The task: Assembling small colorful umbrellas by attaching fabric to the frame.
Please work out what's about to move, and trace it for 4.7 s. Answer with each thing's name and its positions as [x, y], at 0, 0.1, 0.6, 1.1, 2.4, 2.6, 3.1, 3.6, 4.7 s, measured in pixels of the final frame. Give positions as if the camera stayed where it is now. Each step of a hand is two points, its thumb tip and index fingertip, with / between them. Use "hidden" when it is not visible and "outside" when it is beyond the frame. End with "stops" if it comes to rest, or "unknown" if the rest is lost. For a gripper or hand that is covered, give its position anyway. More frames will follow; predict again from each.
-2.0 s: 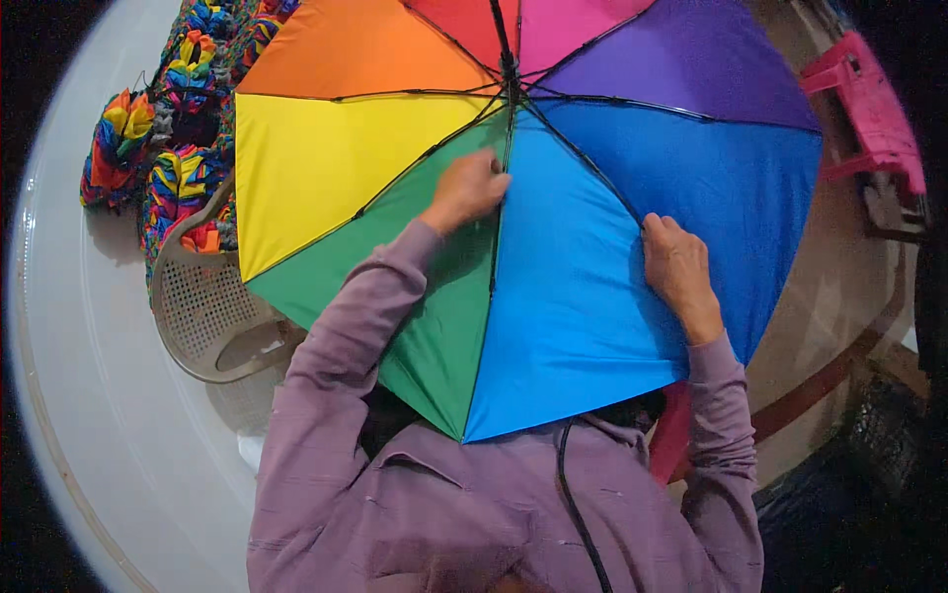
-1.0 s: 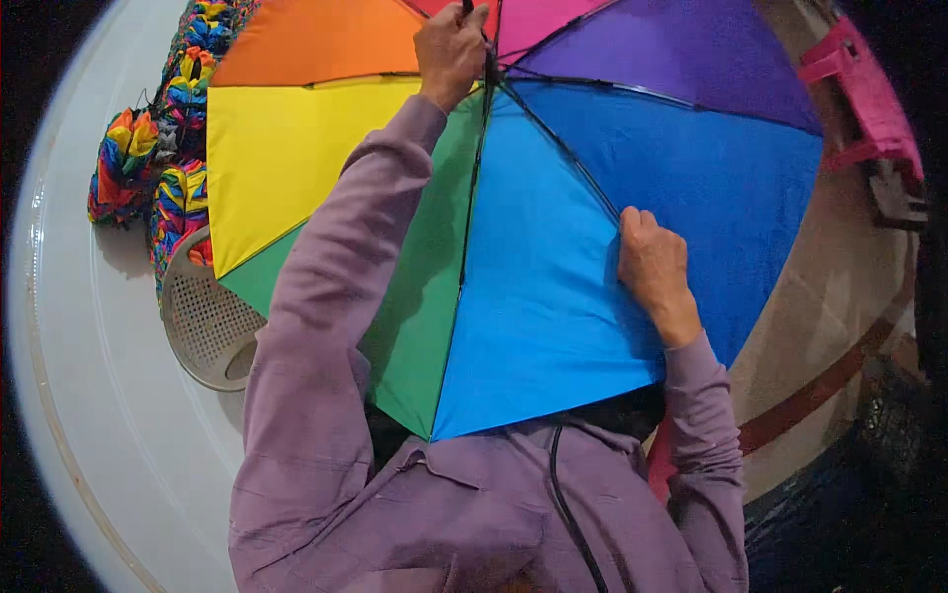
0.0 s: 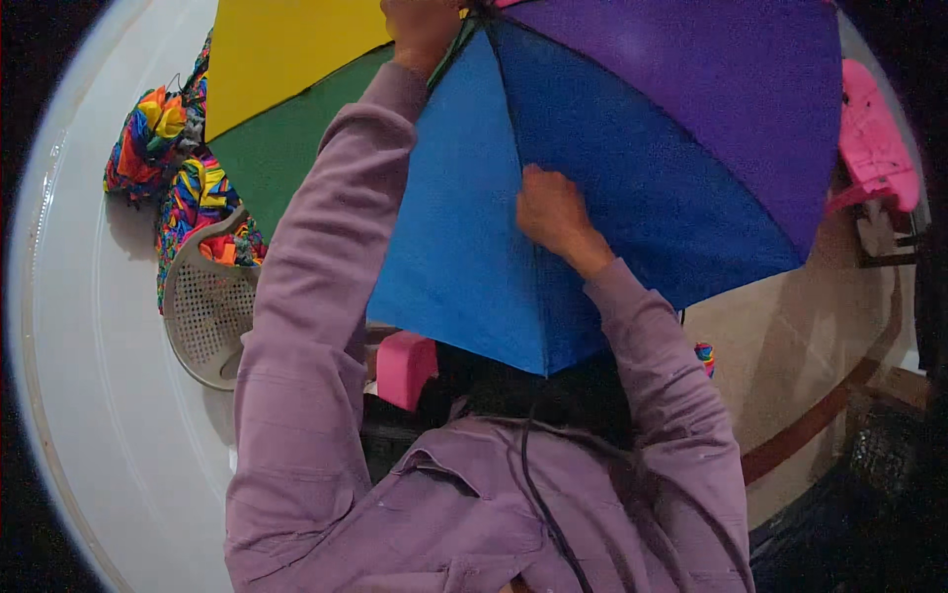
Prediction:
rainbow folding umbrella: [489, 74] [474, 72] [505, 128] [522, 137] [521, 151] [507, 148] [432, 143] [281, 89] [211, 121]
left hand: outside outside [442, 37]/[447, 46] [501, 48]/[504, 56] [477, 59]/[481, 68] [469, 59]/[475, 68] [390, 53]/[400, 57] outside [471, 30]/outside
right hand: [526, 193]/[532, 188] [517, 200]/[518, 195] [492, 267]/[491, 264] [520, 268]/[523, 269] [526, 343]/[537, 336] [539, 335]/[550, 328] [541, 346]/[552, 337] [753, 321]/[783, 275] [671, 348]/[688, 323]

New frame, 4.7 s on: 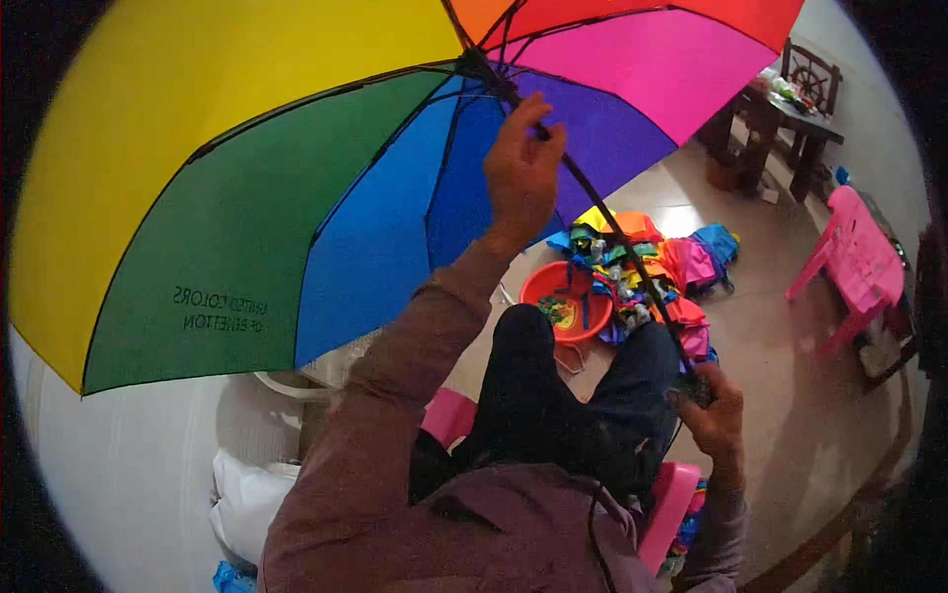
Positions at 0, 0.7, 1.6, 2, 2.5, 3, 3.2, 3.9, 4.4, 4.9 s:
rainbow folding umbrella: [422, 126] [354, 99] [318, 79] [325, 80] [319, 89] [320, 72] [318, 78] [322, 101] [321, 90] [425, 90]
left hand: [567, 140]/[553, 117] [459, 118]/[414, 94] [416, 39]/[473, 45] [413, 57]/[455, 58] [421, 79]/[431, 99] [414, 83]/[420, 105] [417, 82]/[422, 102] [412, 86]/[433, 103] [408, 85]/[429, 100] [488, 136]/[494, 158]
right hand: [673, 399]/[687, 380] [633, 392]/[651, 373] [685, 385]/[708, 362] [730, 389]/[731, 373] [732, 384]/[734, 378] [754, 395]/[761, 383] [788, 395]/[771, 393] [768, 400]/[754, 400] [757, 420]/[756, 406] [647, 279]/[661, 283]

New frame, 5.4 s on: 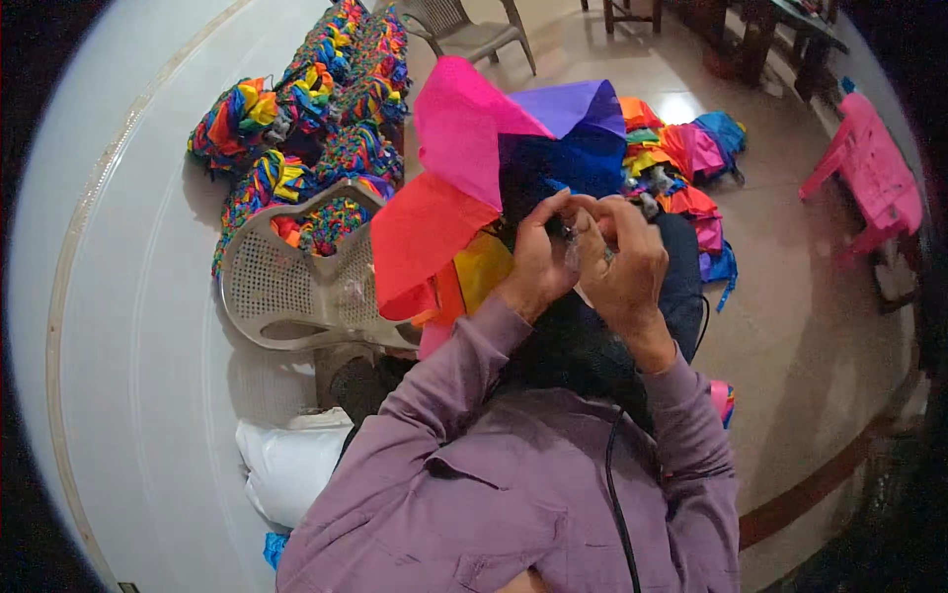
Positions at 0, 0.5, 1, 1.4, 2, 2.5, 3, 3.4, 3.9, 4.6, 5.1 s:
rainbow folding umbrella: [496, 185] [503, 219] [489, 222] [490, 238] [510, 264] [496, 258] [571, 179] [573, 211] [559, 243] [570, 259] [572, 264]
left hand: [558, 192]/[585, 204] [570, 221]/[611, 218] [553, 237]/[587, 241] [586, 287]/[600, 303] [577, 277]/[590, 285] [547, 294]/[558, 290] [548, 277]/[557, 266] [470, 203]/[481, 194] [543, 258]/[539, 239] [555, 244]/[554, 227] [561, 259]/[562, 242]
right hand: [581, 219]/[594, 211] [560, 217]/[579, 199] [564, 226]/[588, 203] [574, 179]/[586, 149] [558, 261]/[556, 230] [516, 254]/[523, 227] [596, 186]/[601, 165] [584, 227]/[596, 201] [533, 300]/[531, 273] [615, 265]/[612, 246] [586, 207]/[589, 210]

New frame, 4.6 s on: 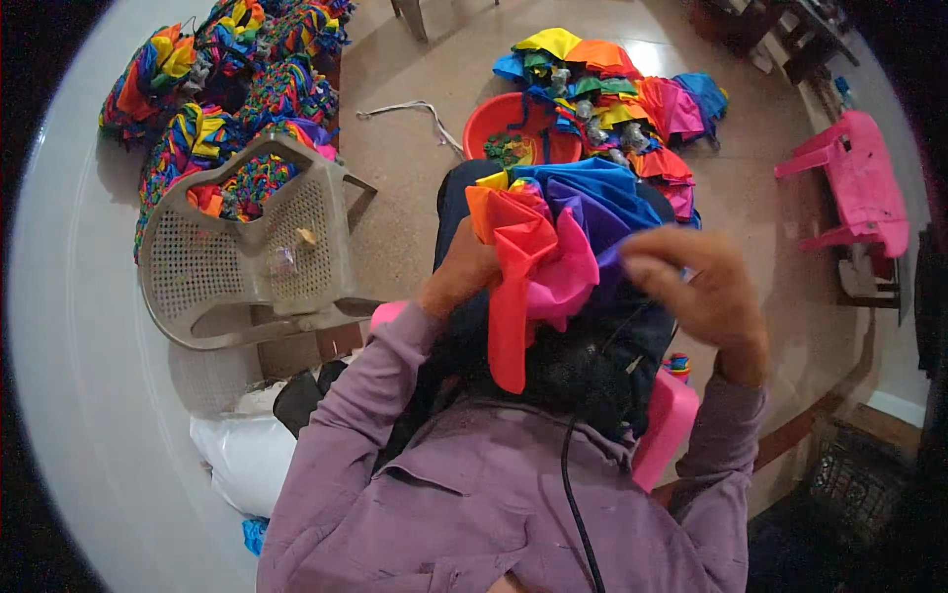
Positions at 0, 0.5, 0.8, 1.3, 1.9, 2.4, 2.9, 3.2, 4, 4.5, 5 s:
rainbow folding umbrella: [555, 252] [556, 256] [557, 249] [537, 243] [564, 431] [549, 427] [543, 415] [541, 424] [540, 217] [571, 246] [589, 271]
small green plastic cap: hidden hidden hidden hidden hidden hidden hidden [528, 166] [515, 128] [575, 136] [613, 199]
left hand: [538, 233]/[535, 205] [543, 250]/[541, 221] [545, 258]/[539, 223] [524, 258]/[512, 238] [532, 283]/[528, 287] [534, 281]/[532, 282] [536, 277]/[534, 275] [542, 284]/[540, 283] [528, 224]/[524, 214] [558, 239]/[559, 217] [578, 264]/[575, 236]
right hand: [627, 286]/[622, 256] [572, 176]/[572, 178] [558, 191]/[564, 199] [537, 182]/[538, 188] [517, 161]/[518, 159] [518, 169]/[521, 158] [520, 170]/[523, 165] [526, 169]/[529, 166] [514, 130]/[510, 123] [579, 146]/[566, 123] [626, 214]/[605, 186]

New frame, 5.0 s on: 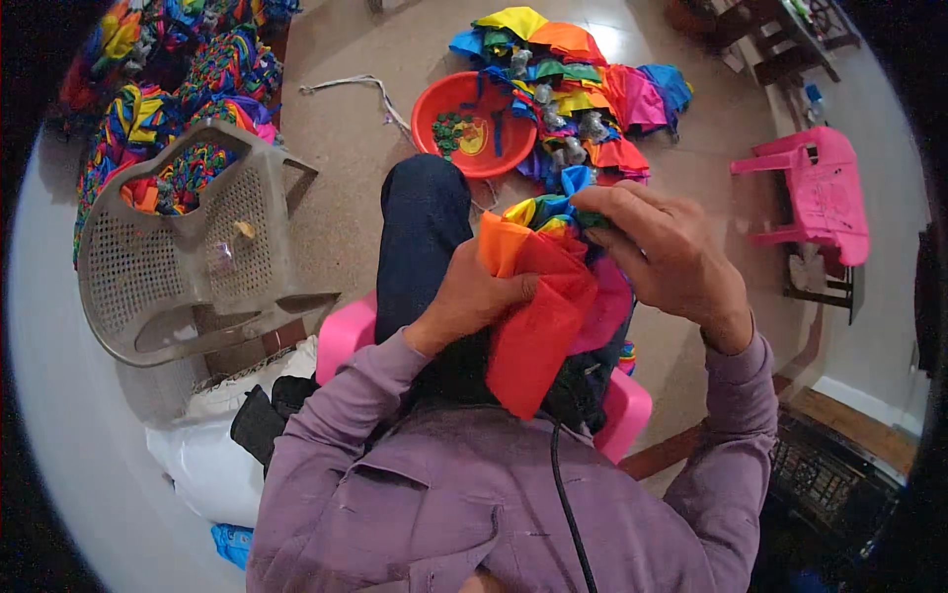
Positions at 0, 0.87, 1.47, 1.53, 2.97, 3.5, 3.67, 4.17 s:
rainbow folding umbrella: [551, 282] [559, 296] [551, 300] [550, 303] stops
small green plastic cap: [590, 221] [590, 240] hidden hidden hidden [577, 245] [580, 245] [588, 247]
left hand: [540, 275]/[537, 244] [555, 287]/[543, 245] [558, 287]/[544, 245] [558, 287]/[544, 244] [559, 296]/[545, 260] [558, 299]/[542, 263] [559, 301]/[543, 261] [557, 301]/[546, 255]
right hand: [602, 237]/[584, 207] [617, 260]/[592, 214] [597, 272]/[564, 214] [597, 274]/[563, 217] [604, 281]/[595, 247] [601, 268]/[597, 246] [602, 269]/[601, 250] [596, 271]/[611, 259]

